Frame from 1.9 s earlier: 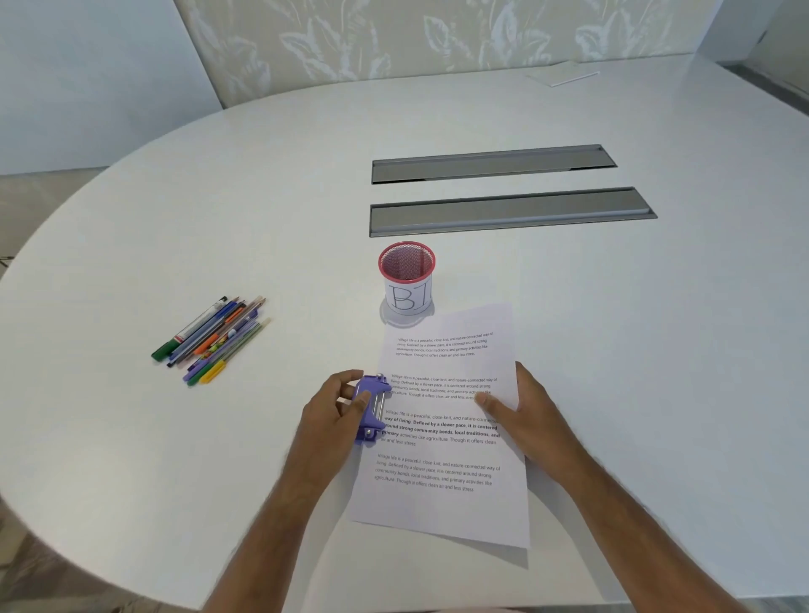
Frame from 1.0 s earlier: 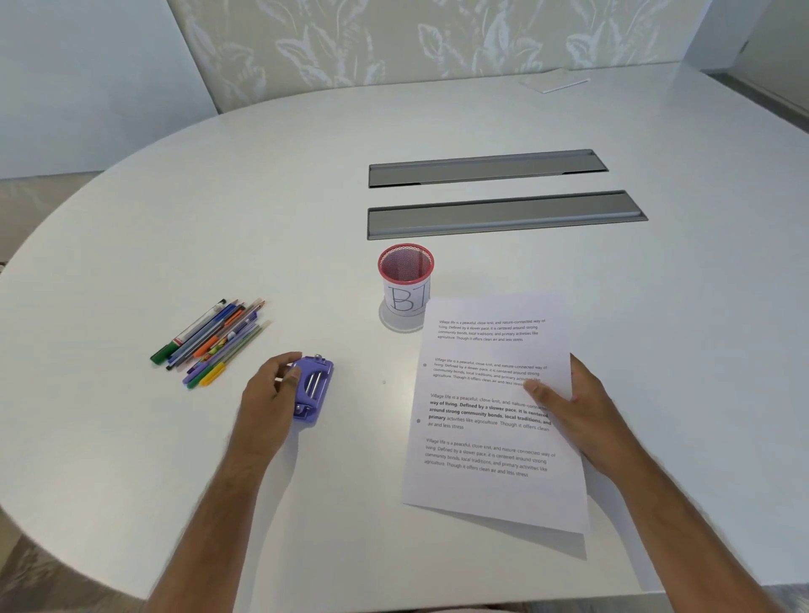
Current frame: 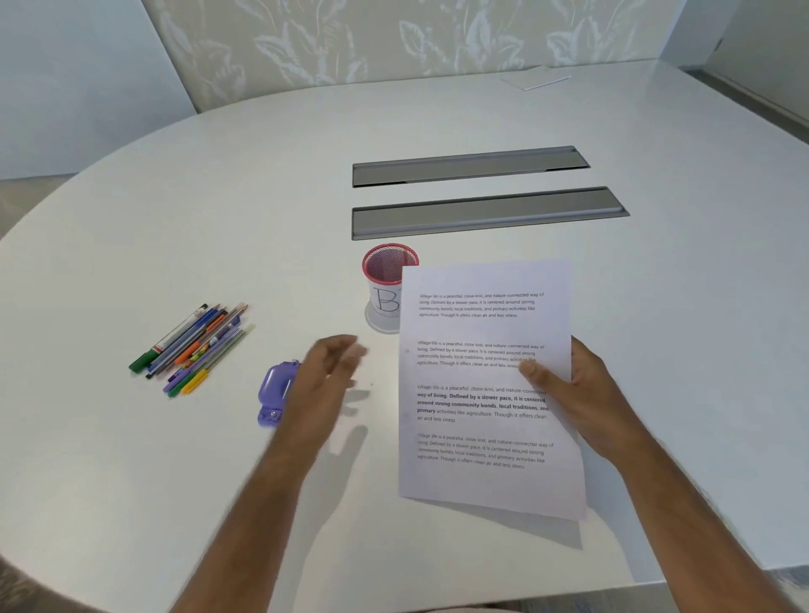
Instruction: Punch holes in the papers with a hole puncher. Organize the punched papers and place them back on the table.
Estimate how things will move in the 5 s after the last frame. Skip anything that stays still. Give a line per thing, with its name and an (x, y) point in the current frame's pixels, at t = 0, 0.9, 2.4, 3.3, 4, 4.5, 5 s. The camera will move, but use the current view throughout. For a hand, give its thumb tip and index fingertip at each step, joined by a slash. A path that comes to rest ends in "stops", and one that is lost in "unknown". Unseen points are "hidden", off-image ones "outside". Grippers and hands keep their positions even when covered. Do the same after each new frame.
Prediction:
stack of printed papers: (488, 382) (517, 310) (511, 289) (522, 315) (515, 305) (513, 263) (545, 273)
left hand: (357, 347)/(357, 341) (473, 301)/(480, 290) (398, 296)/(383, 278) (452, 327)/(448, 315) (441, 309)/(432, 297) (443, 301)/(439, 280) (443, 317)/(435, 301)
right hand: (525, 361)/(521, 335) (557, 317)/(561, 296) (601, 317)/(605, 298) (585, 328)/(590, 312) (591, 324)/(597, 306) (592, 303)/(596, 270) (616, 290)/(630, 260)

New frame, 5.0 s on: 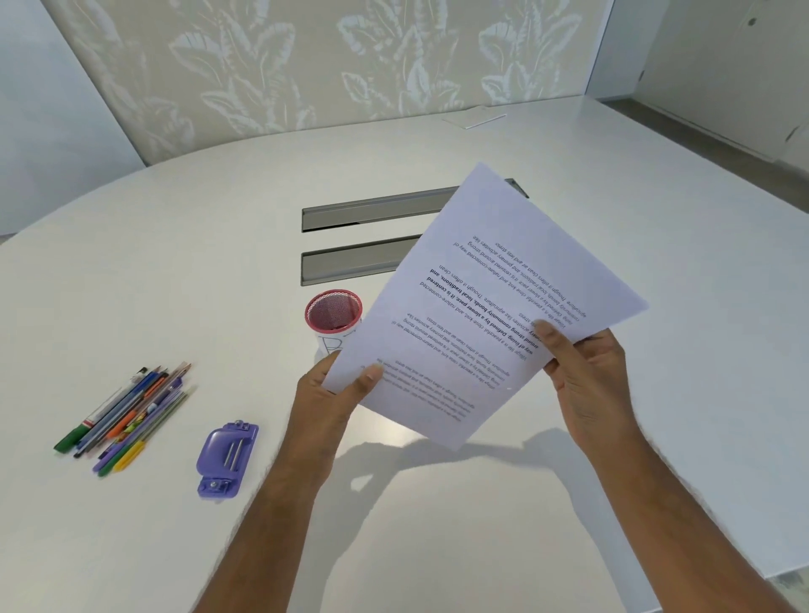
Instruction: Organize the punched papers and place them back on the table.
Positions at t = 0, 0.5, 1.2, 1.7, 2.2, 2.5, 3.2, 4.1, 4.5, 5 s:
stack of printed papers: (474, 313) (466, 339) (442, 347) (447, 352) (397, 300) (401, 311) (454, 338) (453, 356) (450, 358) (442, 326)
left hand: (378, 366)/(372, 349) (399, 362)/(396, 342) (400, 351)/(396, 331) (397, 361)/(396, 341) (367, 342)/(361, 313) (364, 346)/(352, 315) (359, 371)/(357, 358) (371, 365)/(365, 350) (373, 364)/(368, 349) (364, 349)/(357, 331)
right hand: (541, 325)/(551, 295) (528, 317)/(529, 300) (496, 335)/(497, 311) (497, 355)/(497, 332) (510, 372)/(516, 363) (513, 361)/(522, 357) (560, 334)/(564, 326) (530, 339)/(537, 323) (522, 350)/(531, 329) (549, 339)/(556, 332)

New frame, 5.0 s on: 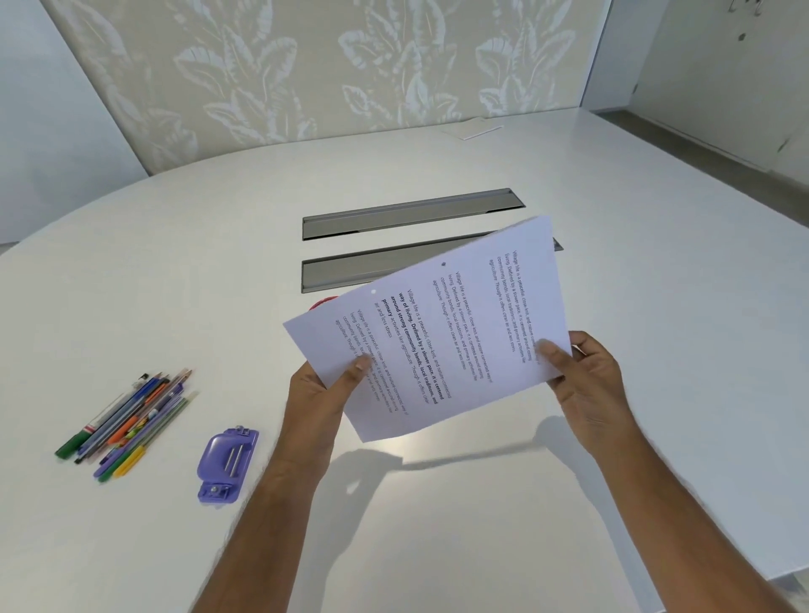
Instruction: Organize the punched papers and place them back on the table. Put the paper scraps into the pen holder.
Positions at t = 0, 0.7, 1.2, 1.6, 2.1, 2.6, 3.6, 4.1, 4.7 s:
stack of printed papers: (440, 331) (451, 343) (506, 392) (529, 420) (529, 445) (499, 442) stops
tiny paper scraps: hidden hidden hidden hidden hidden hidden (322, 446) (319, 446) (337, 415)
left hand: (364, 354)/(357, 337) (388, 373)/(375, 347) (418, 408)/(418, 384) (451, 445)/(452, 417) (454, 468)/(449, 434) (390, 457)/(389, 436) (334, 473)/(292, 425) (330, 474)/(292, 425) (334, 464)/(291, 412)
right hand: (545, 344)/(552, 337) (512, 347)/(513, 326) (547, 348)/(547, 336) (552, 370)/(552, 362) (547, 387)/(570, 363) (486, 410)/(497, 391) (323, 443)/(323, 440) (319, 436)/(325, 436) (341, 416)/(349, 412)

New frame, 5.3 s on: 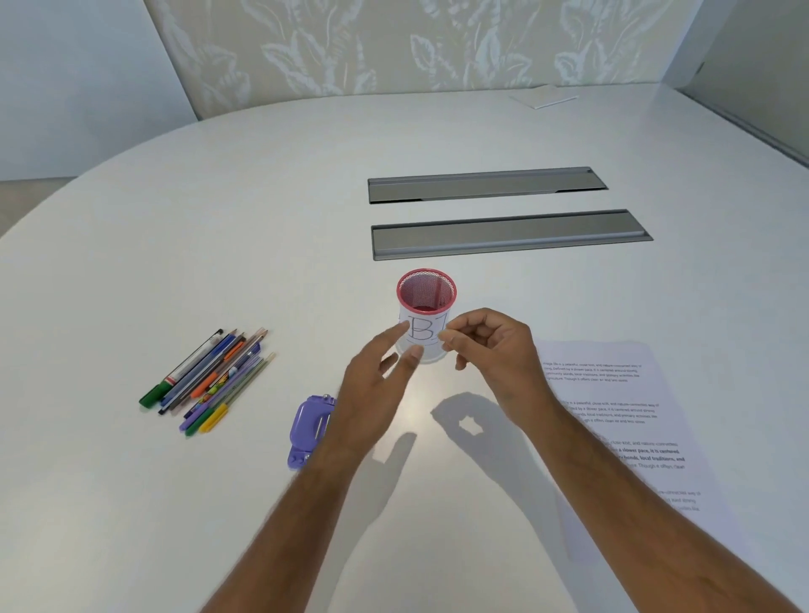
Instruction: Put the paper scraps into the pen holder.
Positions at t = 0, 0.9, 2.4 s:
tiny paper scraps: (440, 336) (431, 273) hidden
left hand: (413, 344)/(413, 321) (409, 276)/(416, 271) (377, 295)/(399, 282)
right hand: (445, 337)/(449, 332) (439, 276)/(437, 272) (456, 307)/(461, 274)

